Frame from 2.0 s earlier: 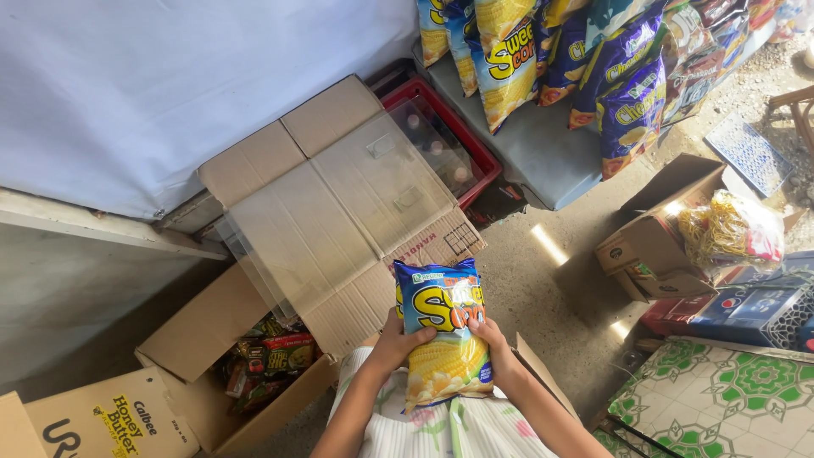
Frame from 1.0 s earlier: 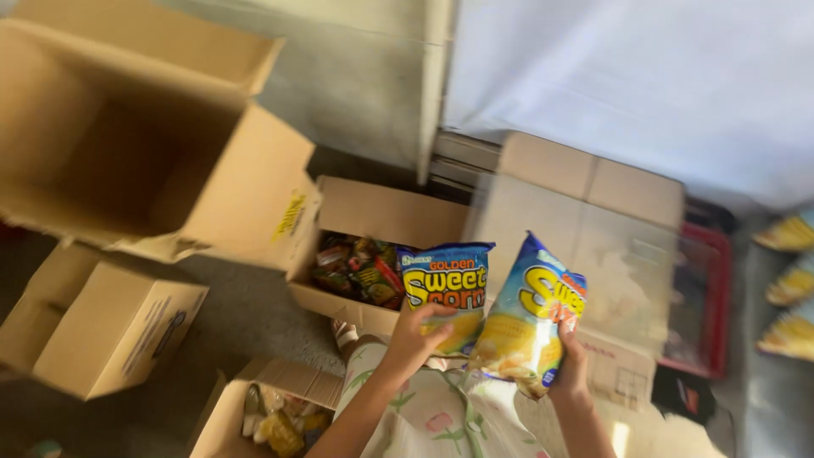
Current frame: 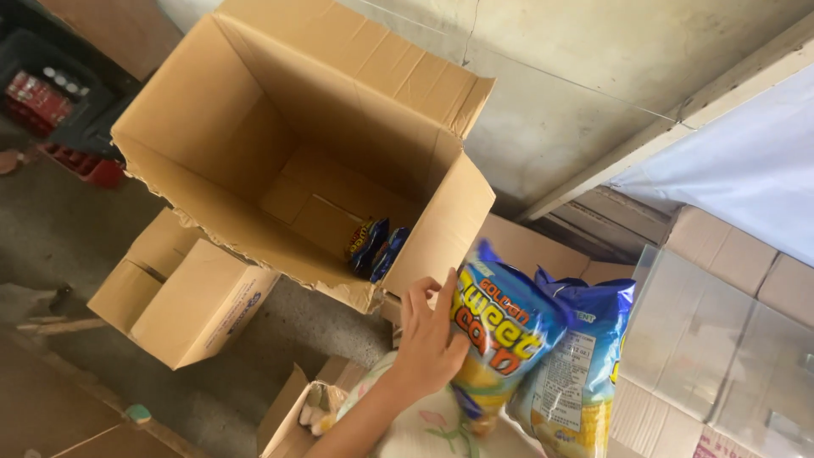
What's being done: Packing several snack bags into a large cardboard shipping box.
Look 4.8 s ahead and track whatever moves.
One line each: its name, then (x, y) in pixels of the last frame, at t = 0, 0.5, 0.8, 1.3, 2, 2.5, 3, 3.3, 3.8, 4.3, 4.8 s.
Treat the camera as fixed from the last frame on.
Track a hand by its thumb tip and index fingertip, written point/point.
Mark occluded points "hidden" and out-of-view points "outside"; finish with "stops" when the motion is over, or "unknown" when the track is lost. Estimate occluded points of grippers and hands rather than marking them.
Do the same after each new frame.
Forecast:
blue and yellow Sweet Corn snack bag: (500, 331) (478, 305) (397, 234) (325, 168) (354, 232) (339, 201) stops
blue and yellow Sweet Corn snack bag: (575, 363) (660, 355) (577, 295) (479, 297) (462, 339) (402, 249) (349, 256) (314, 221) (314, 168) (325, 222) (325, 208)
left hand: (458, 341)/(453, 279) (475, 336)/(486, 274) (369, 261)/(398, 208) (328, 172)/(329, 158) (364, 247)/(349, 217) (377, 145)/(405, 155) (304, 127)/(349, 98) (247, 167)/(302, 160) (322, 167)/(310, 152) (333, 226)/(322, 209) (344, 195)/(348, 165)
right hand: (571, 327)/(540, 288) (573, 321)/(554, 295) (521, 278)/(505, 261) (451, 269)/(440, 269) (468, 315)/(445, 305) (410, 262)/(433, 243) (387, 245)/(386, 228) (366, 184)/(351, 180) (385, 210)/(380, 202) (424, 252)/(431, 244) (401, 252)/(440, 245)

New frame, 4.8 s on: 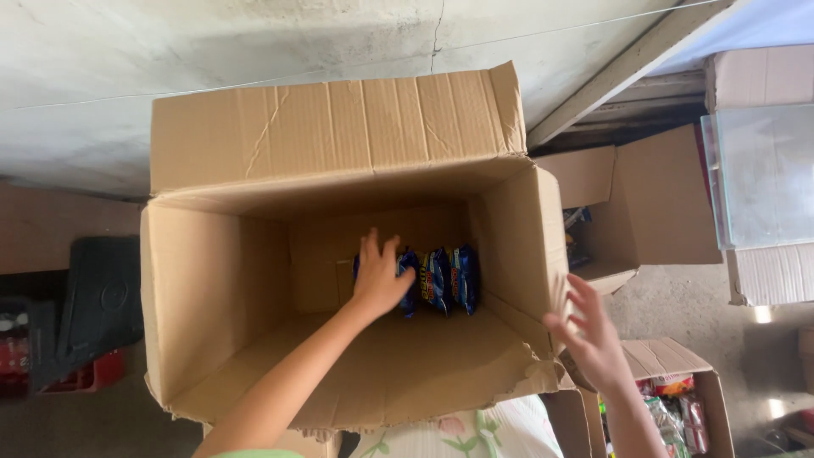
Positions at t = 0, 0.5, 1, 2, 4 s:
large Calbee cardboard shipping box: (354, 267) (378, 265) (569, 266) (632, 269) (597, 222)
round white stool with black legs: hidden hidden hidden (393, 258) (494, 452)
left hand: (407, 271)/(385, 238) (216, 315)/(177, 316) (384, 235)/(378, 231) (399, 264)/(373, 242) (433, 351)/(439, 364)
right hand: (548, 316)/(566, 275) (560, 332)/(560, 315) (664, 414)/(663, 405) (648, 450)/(657, 444) outside

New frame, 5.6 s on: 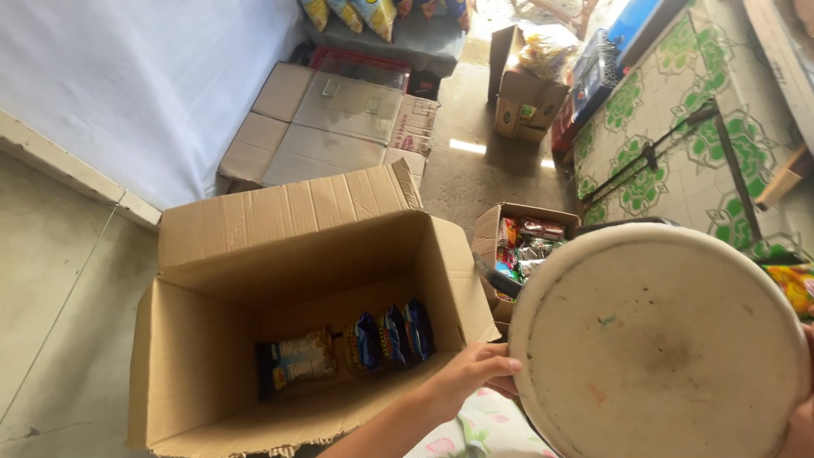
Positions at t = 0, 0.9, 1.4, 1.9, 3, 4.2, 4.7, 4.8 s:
round white stool with black legs: (661, 346) (520, 157) (524, 149) (515, 128) (548, 77) (547, 89) stops
left hand: (515, 362)/(533, 366) (480, 264)/(481, 246) unknown
right hand: (796, 333)/(788, 308) (559, 115)/(551, 114) (551, 106)/(543, 104) (555, 88)/(551, 89) (587, 115)/(583, 117) (543, 148)/(545, 155) unknown

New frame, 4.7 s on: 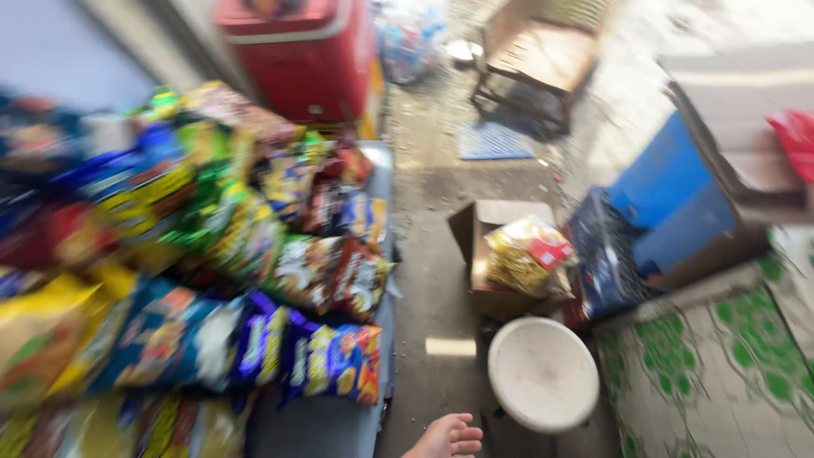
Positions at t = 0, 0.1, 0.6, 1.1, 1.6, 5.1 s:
left hand: (461, 419)/(469, 416) (442, 413)/(450, 410) outside outside unknown

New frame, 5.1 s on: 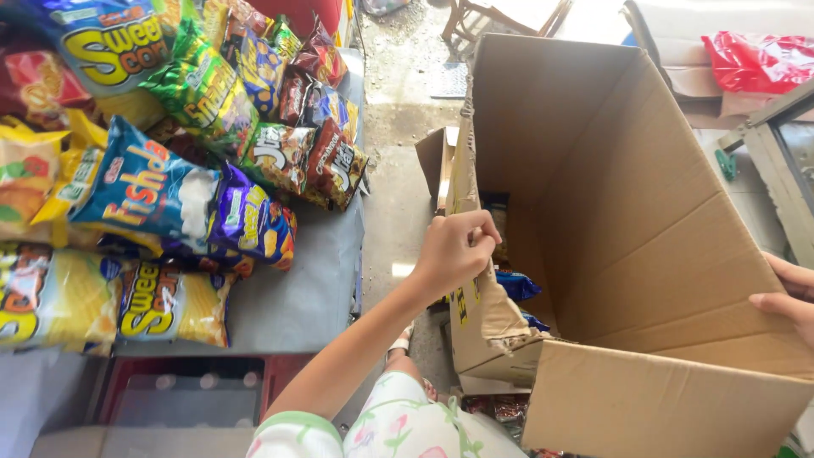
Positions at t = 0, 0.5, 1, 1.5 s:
large Calbee cardboard shipping box: (610, 248) (571, 164) (616, 245) (614, 277)
left hand: (485, 235)/(492, 240) (493, 160)/(502, 165) (537, 319)/(536, 316) (545, 378)/(541, 371)

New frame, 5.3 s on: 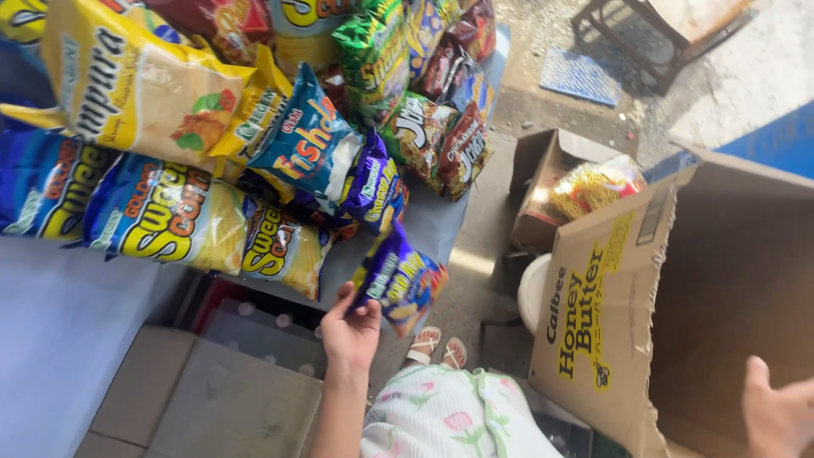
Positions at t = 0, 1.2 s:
purple Cheese Ring snack bag: (398, 280) (525, 264)
left hand: (352, 294)/(352, 288) (688, 336)/(665, 273)
right hand: (757, 374)/(808, 386) (644, 356)/(642, 323)

